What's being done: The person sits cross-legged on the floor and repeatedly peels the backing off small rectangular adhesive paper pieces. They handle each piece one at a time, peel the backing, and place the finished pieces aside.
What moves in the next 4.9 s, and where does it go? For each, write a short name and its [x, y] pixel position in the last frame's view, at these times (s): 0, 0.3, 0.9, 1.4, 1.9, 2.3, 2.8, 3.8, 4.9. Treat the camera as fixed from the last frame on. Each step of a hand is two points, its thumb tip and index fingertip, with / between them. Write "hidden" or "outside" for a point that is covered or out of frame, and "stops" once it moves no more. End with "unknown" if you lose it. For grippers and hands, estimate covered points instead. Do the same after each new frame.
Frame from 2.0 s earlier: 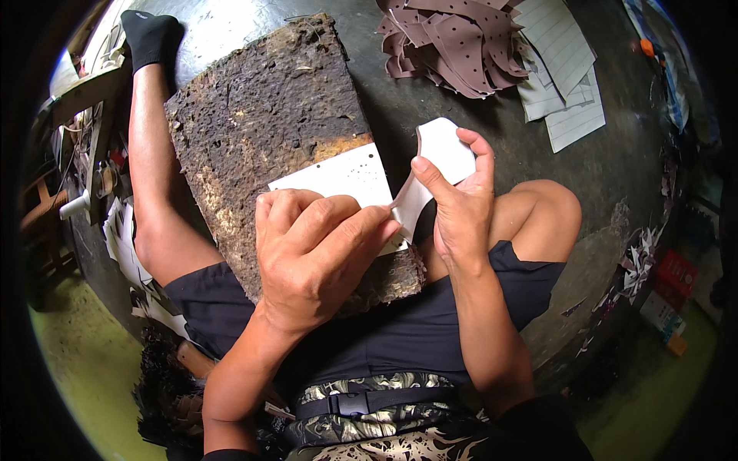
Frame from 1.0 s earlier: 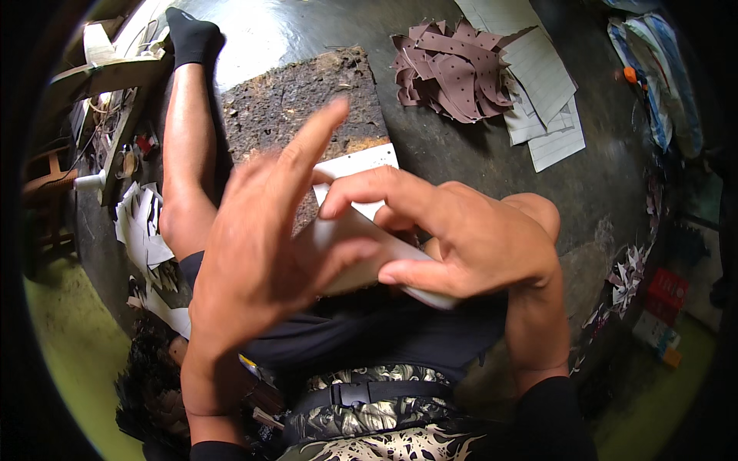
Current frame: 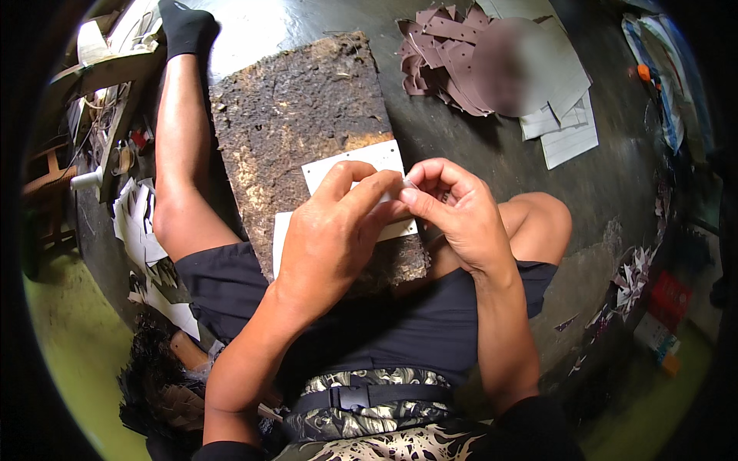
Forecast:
curved mauve dotted piece with white backing: [386, 213] [402, 202] [411, 203] [413, 202] [410, 202] [413, 199] [410, 201] [397, 239] [411, 232]
left hand: [391, 206]/[396, 176] [389, 210]/[394, 185] [387, 214]/[399, 184] [391, 211]/[395, 187] [386, 214]/[389, 192] stops
right hand: [402, 191]/[403, 184] [407, 190]/[405, 177] [404, 175]/[400, 182] [405, 167]/[403, 180] [405, 166]/[400, 183] [410, 163]/[403, 181] [411, 162]/[406, 178] [409, 158]/[409, 172] [419, 154]/[422, 167]

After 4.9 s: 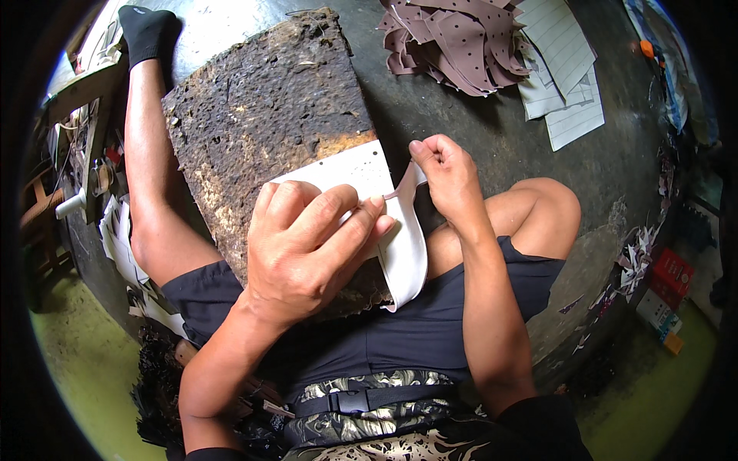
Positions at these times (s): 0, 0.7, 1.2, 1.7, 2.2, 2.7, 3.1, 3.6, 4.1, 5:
curved mauve dotted piece with white backing: [404, 242] [435, 225] [447, 21] [451, 16] stops
curved mauve dotted piece with white backing: hidden hidden hidden [126, 231] [166, 296] [395, 264] [400, 258] [409, 251] [407, 251] [404, 241]
left hand: [376, 225]/[373, 206] [380, 216]/[394, 187] [193, 281]/[182, 265] [134, 247]/[124, 248] [172, 310]/[172, 282] [380, 247]/[371, 203] [384, 226]/[385, 206] [389, 229]/[390, 203] [385, 231]/[390, 204] [380, 230]/[384, 207]
right hand: [411, 141]/[414, 154] [451, 182]/[466, 149] [474, 48]/[491, 13] [504, 134]/[517, 102] [335, 319]/[330, 231] [395, 216]/[392, 201] [397, 206]/[392, 192] [398, 183]/[396, 188] [395, 179]/[398, 183] [400, 170]/[408, 178]

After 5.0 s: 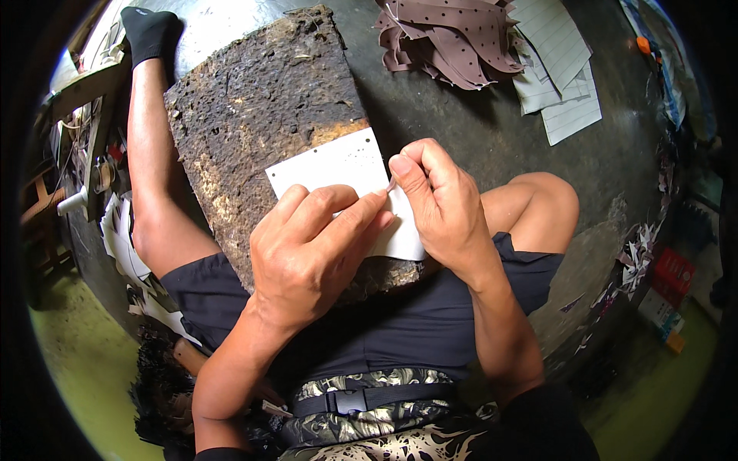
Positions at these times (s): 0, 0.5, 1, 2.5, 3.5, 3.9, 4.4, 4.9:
curved mauve dotted piece with white backing: [399, 230] [405, 218] [405, 209] [417, 190] [368, 213] [244, 242] stops
left hand: [376, 220]/[378, 195] [373, 223]/[380, 197] [374, 225]/[381, 200] [373, 235]/[390, 201] [350, 220]/[352, 178] [372, 216]/[372, 186] [369, 217]/[381, 185] [373, 218]/[381, 186]
right hand: [395, 161]/[403, 169] [400, 147]/[407, 156] [407, 136]/[417, 142] [462, 132]/[466, 148] [380, 189]/[385, 176] [394, 184]/[387, 172] [386, 165]/[385, 173] [390, 161]/[386, 173]

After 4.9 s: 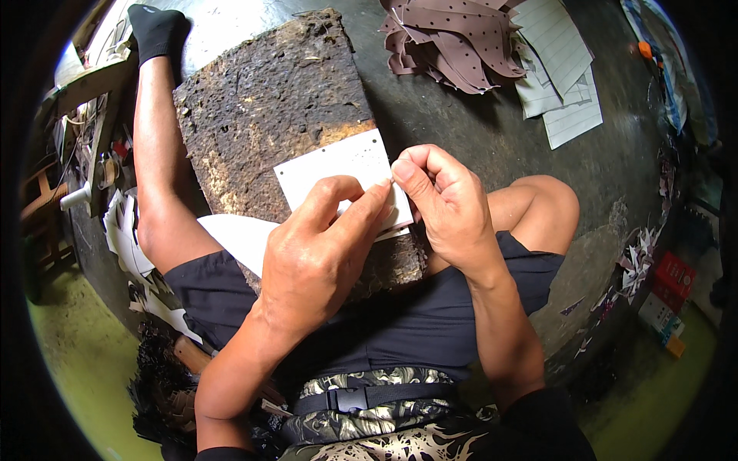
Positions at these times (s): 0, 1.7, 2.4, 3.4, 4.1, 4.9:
curved mauve dotted piece with white backing: [251, 237] [396, 211] [394, 224] [401, 222] [407, 222] [410, 218]
left hand: [378, 217]/[386, 186] [370, 220]/[375, 201] stops
right hand: [395, 162]/[390, 174] [403, 139]/[400, 155] [406, 126]/[407, 141] [398, 169]/[445, 116] [394, 175]/[439, 107] [398, 182]/[423, 135]

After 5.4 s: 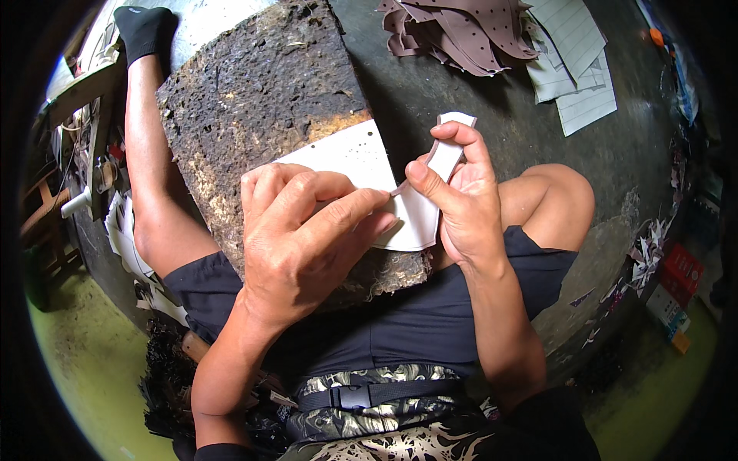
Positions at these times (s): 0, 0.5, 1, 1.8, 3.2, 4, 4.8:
curved mauve dotted piece with white backing: [415, 213] [416, 213] [418, 209] [407, 207] [414, 204] [480, 200] outside
left hand: [376, 220]/[375, 197] [377, 220]/[375, 196] [382, 217]/[380, 196] [383, 212]/[378, 190] [381, 212]/[373, 192] [421, 211]/[464, 236] [313, 297]/[328, 271]
right hand: [407, 168]/[430, 130] [409, 167]/[431, 135] [413, 168]/[433, 142] [414, 163]/[429, 147] [403, 171]/[403, 180] [504, 316]/[496, 277] [540, 22]/outside

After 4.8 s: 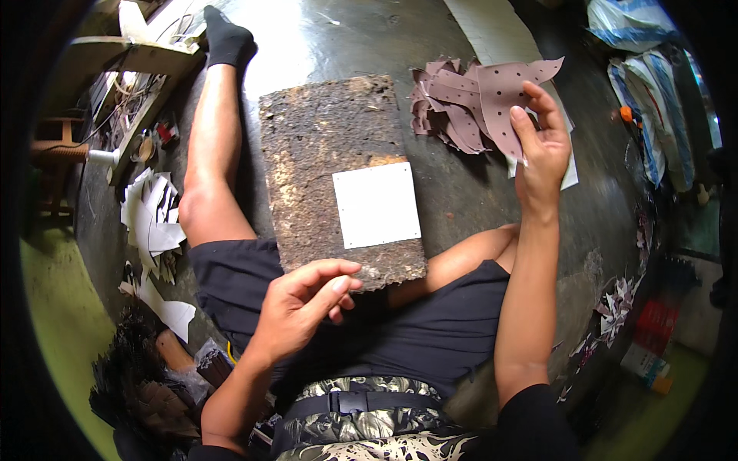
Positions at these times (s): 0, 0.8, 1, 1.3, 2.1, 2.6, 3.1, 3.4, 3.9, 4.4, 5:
curved mauve dotted piece with white backing: [507, 98] [463, 104] stops
curved mauve dotted piece with white backing: hidden [140, 208] [141, 205] [138, 208] [381, 266] [387, 258] [385, 256] [386, 255] [387, 251] [390, 246] [391, 247]
left hand: [339, 280]/[352, 265] [150, 217]/[136, 221] [148, 215]/[134, 216] [133, 211]/[129, 210] [405, 229]/[405, 202] [394, 228]/[407, 207] [390, 226]/[402, 204] stops
right hand: [509, 115]/[518, 91] [481, 192]/[483, 178] [478, 190]/[481, 177] [475, 191]/[477, 178] [411, 214]/[409, 206] [417, 194]/[409, 202] [413, 194]/[405, 201] [411, 193]/[403, 203] [407, 191]/[404, 202] [415, 189]/[408, 199] [416, 189]/[410, 202]

